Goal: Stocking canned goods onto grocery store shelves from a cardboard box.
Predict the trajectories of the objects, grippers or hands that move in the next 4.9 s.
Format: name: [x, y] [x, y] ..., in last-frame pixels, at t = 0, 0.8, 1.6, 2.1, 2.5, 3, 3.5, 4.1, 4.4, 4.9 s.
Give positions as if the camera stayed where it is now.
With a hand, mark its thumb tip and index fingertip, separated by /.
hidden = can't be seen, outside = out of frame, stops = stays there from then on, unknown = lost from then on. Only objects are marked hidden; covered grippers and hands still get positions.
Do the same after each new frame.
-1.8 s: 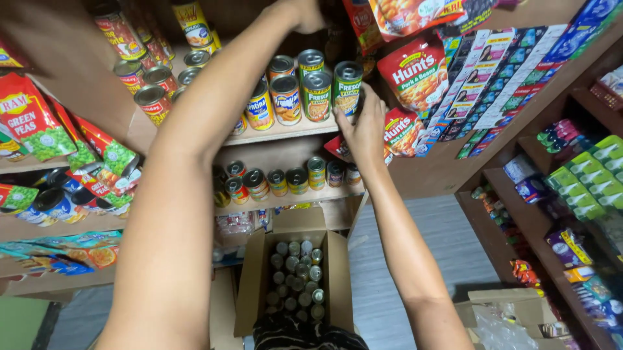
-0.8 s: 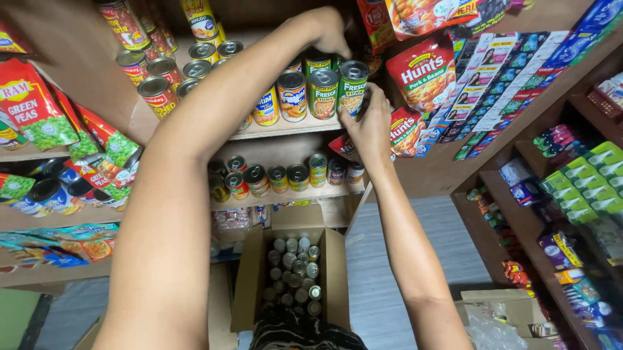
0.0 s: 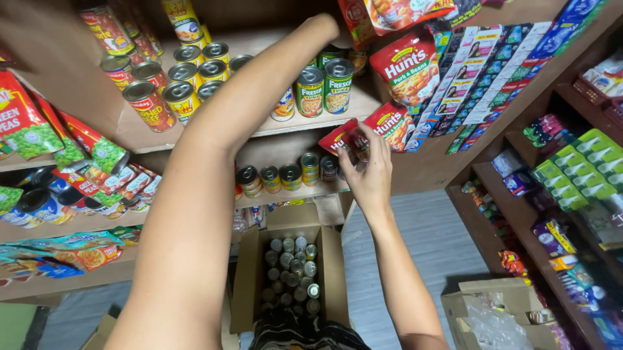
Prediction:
orange and green tuna can: [357, 61] [358, 84] [358, 97] stops
left hand: [375, 46]/[395, 32] [365, 73]/[378, 37] unknown
right hand: [342, 149]/[364, 122] [342, 164]/[350, 149] [311, 218]/[313, 206] [308, 228]/[311, 218] [312, 242]/[314, 233] [316, 297]/[317, 286] [294, 281]/[295, 267] [288, 256]/[294, 255] [292, 271]/[293, 254] [290, 267]/[295, 255]

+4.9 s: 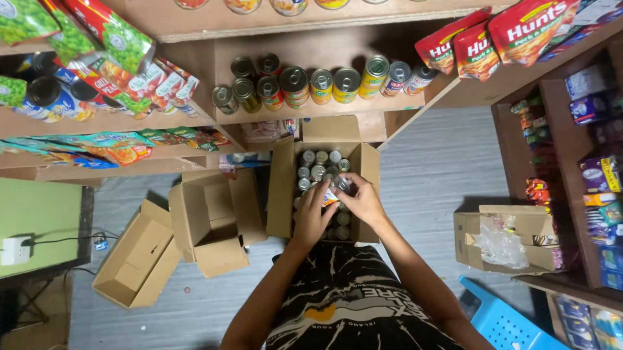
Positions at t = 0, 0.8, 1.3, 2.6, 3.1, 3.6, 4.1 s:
white can with orange picture: [335, 191] [336, 181] [369, 168] hidden hidden hidden hidden
left hand: [337, 204]/[326, 179] [328, 172]/[322, 159] [371, 178]/[369, 147] [428, 66]/[425, 46] [436, 59]/[439, 26] [404, 89]/[420, 51] [390, 89]/[416, 51]
right hand: [334, 191]/[338, 178] [345, 197]/[344, 175] [379, 182]/[378, 164] [406, 102]/[431, 90] [406, 96]/[429, 87] [402, 100]/[423, 95] [407, 96]/[422, 94]

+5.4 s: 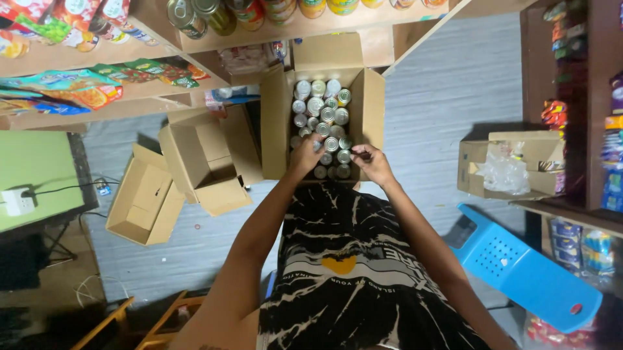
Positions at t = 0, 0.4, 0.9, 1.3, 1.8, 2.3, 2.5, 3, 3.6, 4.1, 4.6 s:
white can with blue and red label: hidden hidden hidden hidden [329, 96] [353, 126] [365, 70] outside hidden hidden hidden
left hand: [327, 146]/[322, 135] [334, 112]/[324, 94] [320, 92]/[317, 83] [324, 94]/[316, 82] [327, 100]/[317, 89] [338, 134]/[334, 105] [358, 88]/[351, 43] outside outside outside outside
right hand: [352, 156]/[353, 149] [350, 161]/[352, 153] [354, 166]/[355, 157] [353, 166]/[352, 158] [357, 154]/[355, 145] [363, 138]/[367, 114] [379, 135]/[393, 104] [395, 139]/[398, 119] [389, 142]/[392, 123] stops

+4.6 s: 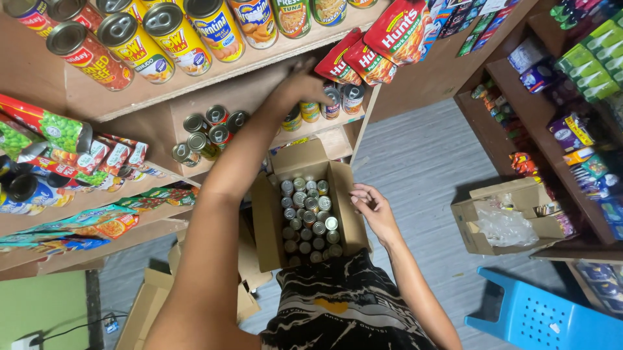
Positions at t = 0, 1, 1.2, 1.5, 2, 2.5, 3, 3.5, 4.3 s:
yellow Wow Ulam can: hidden hidden hidden hidden hidden hidden hidden [321, 226] [315, 206]
left hand: [333, 99]/[328, 68] [337, 91]/[330, 66] [333, 89]/[328, 71] [342, 85]/[336, 58] unknown
right hand: [355, 199]/[354, 185] [349, 201]/[347, 189] [350, 202]/[348, 189] [352, 204]/[351, 191] [345, 227]/[343, 215] [342, 239]/[340, 234] [344, 240]/[342, 234] [338, 235]/[337, 219] [317, 219]/[318, 198]

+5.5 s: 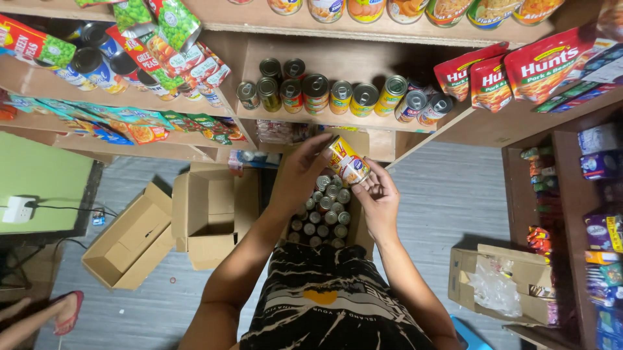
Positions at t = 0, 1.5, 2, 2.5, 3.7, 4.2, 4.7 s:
right hand: [354, 185]/[366, 159] [359, 179]/[367, 159] [357, 177]/[362, 159] [356, 178]/[361, 160] [344, 183]/[343, 167] [331, 197]/[329, 188] [340, 234]/[340, 226]

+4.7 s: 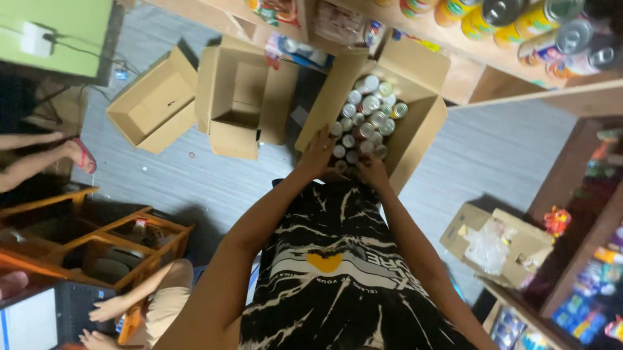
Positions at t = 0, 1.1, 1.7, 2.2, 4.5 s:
short yellow can: hidden hidden [367, 141] [407, 122] hidden
left hand: [338, 169]/[335, 140] [329, 172]/[331, 145] [351, 158]/[350, 129] [395, 145]/[397, 104] unknown
right hand: [358, 163]/[361, 155] [335, 140]/[336, 126] [383, 138]/[380, 124] [404, 138]/[412, 115] [418, 146]/[446, 112]

